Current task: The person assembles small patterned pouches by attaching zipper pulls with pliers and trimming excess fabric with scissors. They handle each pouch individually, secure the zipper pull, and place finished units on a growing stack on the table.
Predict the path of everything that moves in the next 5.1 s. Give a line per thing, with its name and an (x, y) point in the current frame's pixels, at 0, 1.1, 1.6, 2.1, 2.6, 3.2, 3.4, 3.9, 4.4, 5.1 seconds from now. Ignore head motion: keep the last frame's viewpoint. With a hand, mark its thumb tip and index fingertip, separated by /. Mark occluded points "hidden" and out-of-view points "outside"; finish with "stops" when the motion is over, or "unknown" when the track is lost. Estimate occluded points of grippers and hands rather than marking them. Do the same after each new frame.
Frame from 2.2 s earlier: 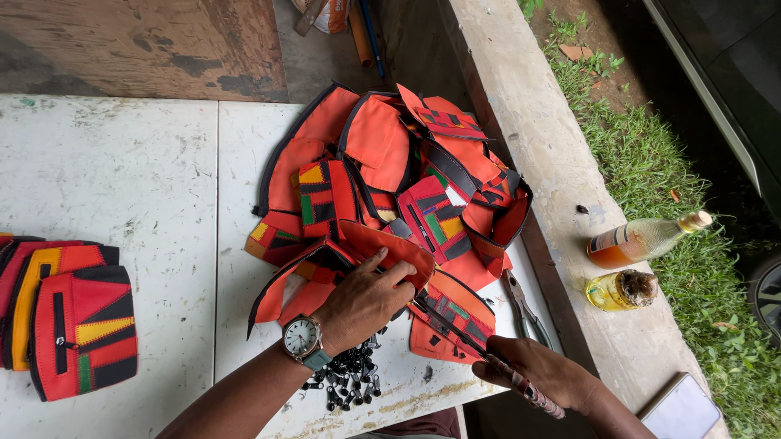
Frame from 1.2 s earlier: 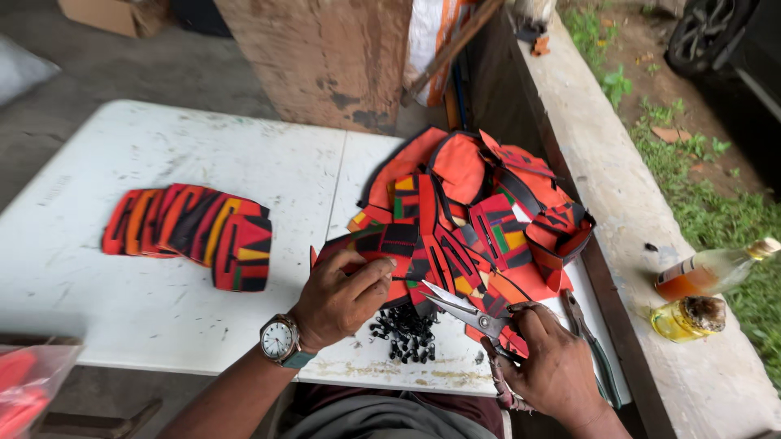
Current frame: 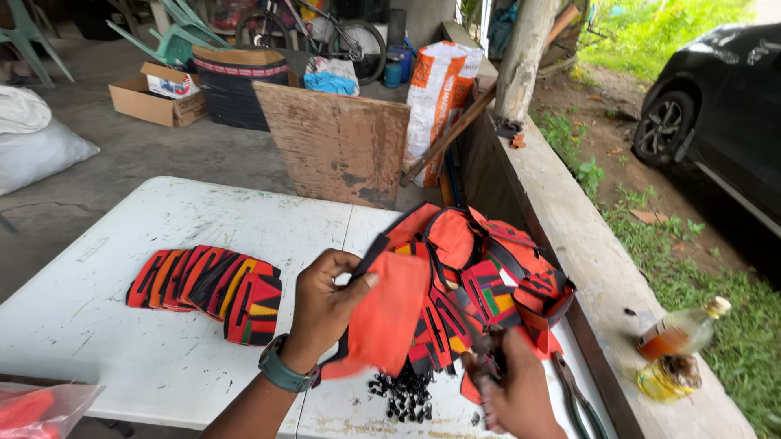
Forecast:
large scissors with wrapped handles: (481, 341) (468, 324) (473, 324) (463, 308) (441, 366) (479, 355) (482, 354) (480, 357) (492, 363) (527, 365)
red patchwork pouch with orange lining: (381, 307) (378, 369) (377, 372) (434, 376) (379, 395) (385, 398) (400, 394) (401, 403) (405, 407) (392, 380)
left hand: (377, 281)/(368, 272) (395, 328)/(394, 318) (398, 334)/(395, 324) outside (361, 341)/(377, 337) (389, 370)/(404, 326) (406, 370)/(419, 336) (408, 377)/(424, 349) (415, 374)/(426, 353) (395, 364)/(397, 346)
right hand: (472, 364)/(487, 339) (489, 353)/(498, 313) (499, 342)/(505, 325) (455, 347)/(426, 331) (400, 412)/(414, 380) (493, 379)/(504, 344) (500, 379)/(509, 349) (497, 373)/(508, 357) (512, 385)/(526, 357) (527, 385)/(537, 343)

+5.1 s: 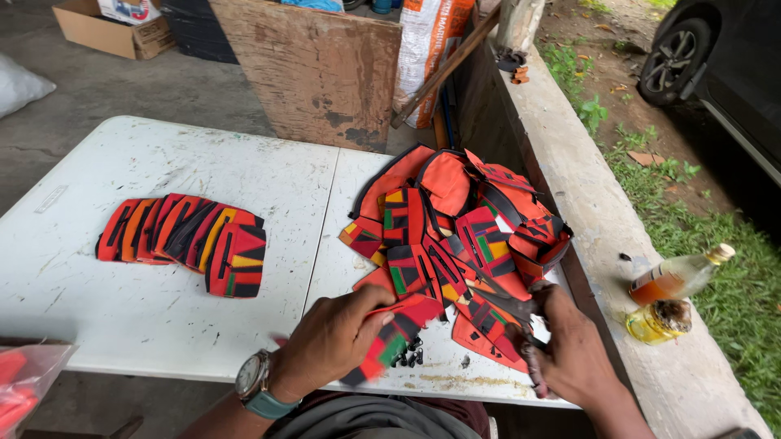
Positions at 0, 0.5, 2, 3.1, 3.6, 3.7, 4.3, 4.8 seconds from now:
large scissors with wrapped handles: (519, 317) (496, 331) (451, 302) (462, 267) (456, 269) (456, 271) (461, 303) (469, 304)
red patchwork pouch with orange lining: (381, 335) (379, 302) (420, 351) (412, 255) (410, 258) (410, 259) (419, 287) (427, 291)
left hand: (384, 319)/(386, 301) (376, 324)/(376, 318) (415, 364)/(411, 344) (403, 281)/(407, 267) (404, 290)/(402, 253) (404, 292)/(402, 253) (402, 272)/(393, 274) (405, 272)/(408, 265)
right hand: (518, 336)/(530, 296) (518, 360)/(517, 311) (441, 329)/(408, 328) (430, 293)/(442, 287) (419, 299)/(434, 290) (418, 300)/(432, 290) (410, 324)/(424, 299) (416, 324)/(428, 305)

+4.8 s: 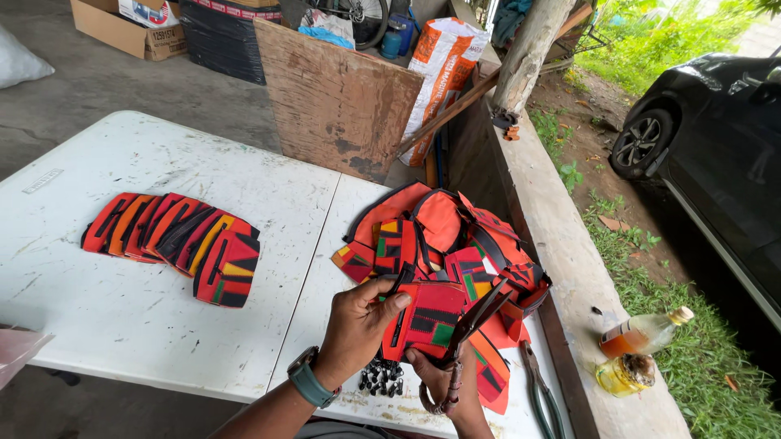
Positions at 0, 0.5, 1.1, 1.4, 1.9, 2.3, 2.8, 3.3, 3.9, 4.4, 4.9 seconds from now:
large scissors with wrapped handles: (459, 337) (465, 368) (478, 380) (478, 385) (489, 350) (498, 358) stops
red patchwork pouch with orange lining: (422, 320) (391, 353) (417, 368) (414, 369) (332, 438) (359, 420) hidden hidden (397, 414) (387, 413) (385, 415)
left hand: (407, 298)/(409, 292) (425, 320)/(428, 311) (459, 350)/(469, 333) (450, 347)/(448, 332) (341, 379)/(356, 373) (361, 394)/(366, 406) (360, 385)/(359, 388) (360, 382)/(362, 375) (410, 369)/(409, 369) (416, 360)/(408, 362) (416, 365)/(408, 366)
right hand: (406, 351)/(419, 333) (447, 384)/(453, 374) (467, 403)/(474, 397) (465, 394)/(472, 400) (479, 372)/(484, 356) (400, 369)/(405, 363) (412, 369)/(413, 363) (412, 356)/(418, 353) (434, 352)/(431, 342) (430, 364)/(424, 356) (428, 369)/(422, 360)

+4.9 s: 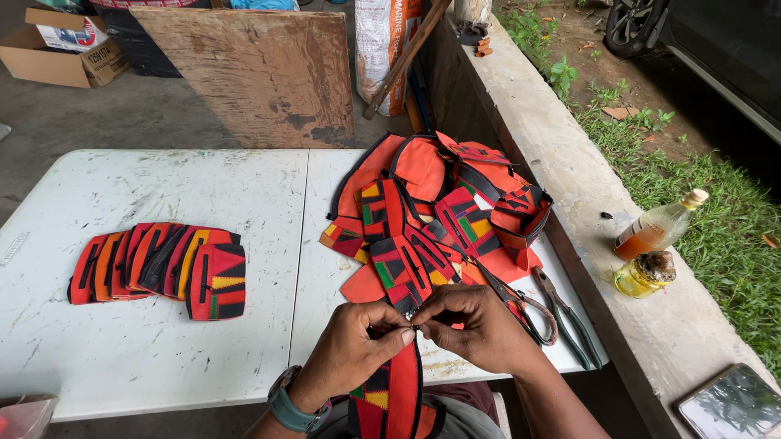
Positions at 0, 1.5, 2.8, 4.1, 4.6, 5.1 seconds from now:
red patchwork pouch with orange lining: (390, 390) (393, 385) (391, 403) (393, 406) (376, 311) (423, 360)
small black zipper pull: (411, 322) (412, 320) (415, 340) (417, 340) hidden hidden
left hand: (411, 333)/(405, 335) (410, 332)/(404, 334) (409, 348)/(406, 345) (410, 344)/(409, 346) (335, 258)/(338, 256) (375, 293)/(385, 297)
right hand: (423, 334)/(416, 327) (427, 328)/(418, 322) (431, 346)/(419, 338) (424, 343)/(420, 337) (428, 373)/(429, 339) (459, 312)/(452, 306)

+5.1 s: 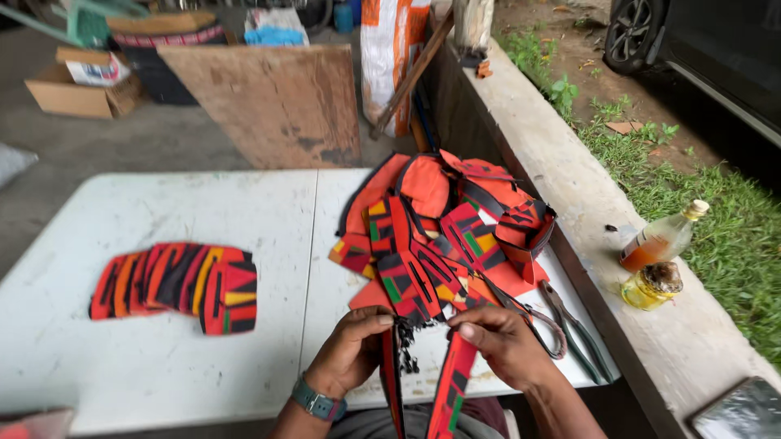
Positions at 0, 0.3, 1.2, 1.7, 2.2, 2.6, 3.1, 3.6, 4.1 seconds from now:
red patchwork pouch with orange lining: (430, 384) (420, 400) (414, 418) (411, 417) (399, 418) (400, 415) (406, 417) (410, 417) (418, 419)
left hand: (382, 315)/(392, 319) (390, 327)/(398, 334) (400, 358)/(404, 358) (398, 367)/(406, 369) (399, 367)/(398, 368) (401, 367)/(404, 365) (401, 366)/(410, 360) (403, 362)/(410, 360) (406, 360)/(411, 357)
right hand: (465, 335)/(459, 329) (438, 353)/(435, 340) (422, 372)/(407, 333) (421, 379)/(402, 357) (421, 376)/(406, 348) (425, 372)/(415, 344) (429, 370)/(415, 341) stops

